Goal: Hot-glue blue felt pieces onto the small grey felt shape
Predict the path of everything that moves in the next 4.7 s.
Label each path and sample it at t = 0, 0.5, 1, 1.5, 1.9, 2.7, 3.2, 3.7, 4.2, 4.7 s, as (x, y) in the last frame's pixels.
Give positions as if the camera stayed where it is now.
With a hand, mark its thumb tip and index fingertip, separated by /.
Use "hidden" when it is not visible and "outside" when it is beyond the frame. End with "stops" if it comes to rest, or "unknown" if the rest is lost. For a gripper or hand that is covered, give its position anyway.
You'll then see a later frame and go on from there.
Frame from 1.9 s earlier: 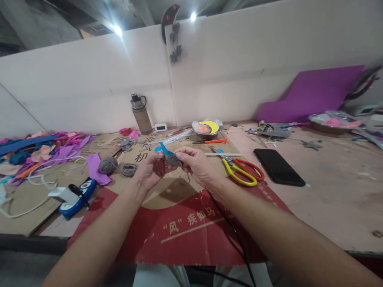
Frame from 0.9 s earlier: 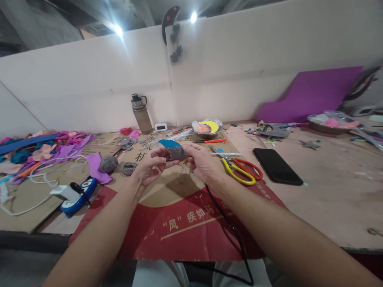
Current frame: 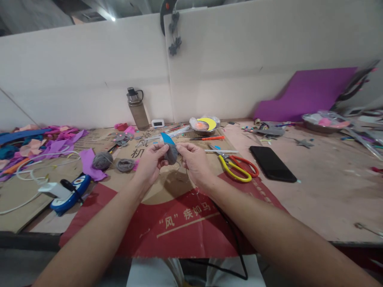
left hand: (171, 145)/(166, 148) (182, 158)/(172, 144) (178, 152)/(171, 145) (175, 148)/(172, 147) (173, 148)/(166, 144) (171, 147)/(166, 144) stops
right hand: (176, 145)/(175, 148) (179, 145)/(176, 146) (177, 147)/(171, 146) (174, 148)/(171, 147) (174, 148)/(170, 147) (175, 149)/(171, 146) (174, 152)/(167, 146) (175, 151)/(168, 146) (176, 151)/(167, 147) (175, 153)/(166, 148)

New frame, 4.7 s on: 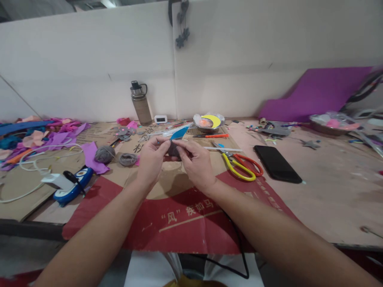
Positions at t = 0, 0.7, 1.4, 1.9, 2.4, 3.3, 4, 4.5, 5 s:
blue crescent wrapped in grey yarn: (174, 145) (169, 143) (149, 131) (153, 136) (154, 139) stops
blue hot glue gun: hidden (194, 148) (197, 135) (199, 125) (183, 137) hidden (184, 137) stops
left hand: (173, 140)/(168, 143) (167, 138)/(162, 139) (143, 130)/(140, 132) (148, 132)/(145, 134) (151, 132)/(150, 135) stops
right hand: (179, 148)/(170, 143) (173, 153)/(165, 145) unknown

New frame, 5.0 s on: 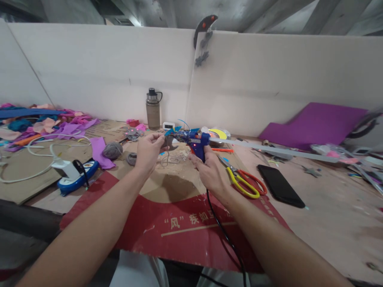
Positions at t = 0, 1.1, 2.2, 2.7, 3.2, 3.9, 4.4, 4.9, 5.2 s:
blue crescent wrapped in grey yarn: (169, 141) (168, 137) (175, 141) (181, 144) (183, 145) (187, 146) (186, 147) (182, 150) (181, 153)
blue hot glue gun: (197, 143) (202, 140) (209, 159) stops
left hand: (167, 134)/(165, 138) (165, 134)/(163, 137) (173, 141)/(173, 140) (178, 139)/(174, 141) (180, 140)/(176, 143) (183, 143)/(180, 144) (184, 144)/(179, 144) (178, 143)/(178, 143) (177, 143)/(177, 144)
right hand: (191, 153)/(190, 144) (195, 151)/(195, 145) (174, 152)/(178, 147) (191, 142)/(191, 142) (192, 141)/(190, 143) (196, 140)/(197, 147) (195, 141)/(196, 147) (190, 144)/(191, 150) (189, 147)/(191, 150)

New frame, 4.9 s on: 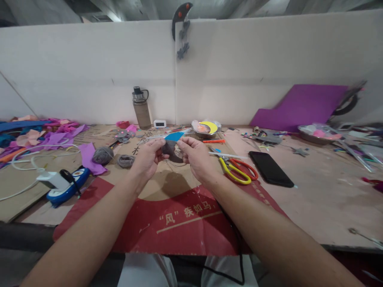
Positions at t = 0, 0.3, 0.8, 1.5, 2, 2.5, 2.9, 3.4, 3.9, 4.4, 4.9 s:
blue crescent wrapped in grey yarn: (171, 147) (169, 150) (174, 155) (173, 152) (171, 149) (171, 147) (172, 147) (165, 142) (170, 147) stops
left hand: (166, 141)/(166, 141) (165, 141)/(166, 142) (176, 146)/(174, 148) (175, 145)/(174, 146) (172, 144)/(171, 146) (167, 140)/(163, 142) (167, 141)/(164, 142) (156, 136)/(155, 136) (162, 141)/(163, 139) (164, 144)/(165, 141) (166, 143)/(165, 143)
right hand: (176, 141)/(179, 146) (175, 144)/(178, 147) (175, 143)/(179, 148) (177, 145)/(174, 147) (178, 147)/(177, 149) (181, 145)/(180, 148) (183, 142)/(183, 146) (168, 157)/(170, 165) (178, 148)/(178, 140) (178, 150)/(174, 142) (177, 151)/(176, 145)

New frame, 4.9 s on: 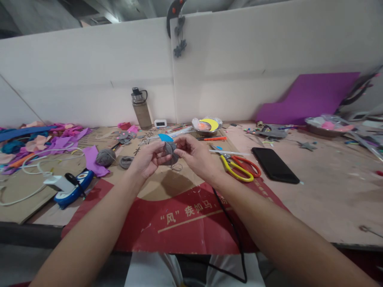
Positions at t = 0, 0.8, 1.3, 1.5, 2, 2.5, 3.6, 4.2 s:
blue crescent wrapped in grey yarn: (171, 148) (170, 147) (170, 147) (169, 146) (171, 146) (174, 147) (165, 142) (158, 139)
blue hot glue gun: (201, 150) (201, 150) (201, 150) (201, 150) (201, 150) (201, 150) (201, 150) (191, 148)
left hand: (165, 143)/(163, 143) (165, 143)/(163, 143) (165, 143)/(164, 144) (165, 143)/(163, 143) (169, 142)/(168, 145) (170, 143)/(168, 145) (160, 140)/(158, 142) (156, 135)/(155, 140)
right hand: (176, 151)/(175, 145) (176, 152)/(174, 145) (176, 152)/(175, 145) (174, 151)/(179, 146) (178, 143)/(181, 142) (182, 142)/(183, 148) (178, 149)/(174, 136) (187, 141)/(191, 149)

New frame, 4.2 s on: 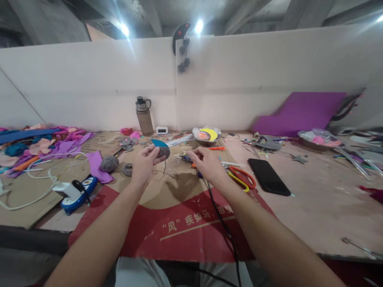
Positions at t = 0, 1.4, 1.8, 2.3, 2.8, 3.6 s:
blue hot glue gun: (193, 159) (188, 152) (189, 153) (187, 153) (190, 153) (192, 152)
right hand: (189, 153)/(193, 160) (180, 160)/(182, 161) (181, 161)/(181, 164) (181, 161)/(181, 166) (183, 161)/(183, 163) (185, 159)/(186, 161)

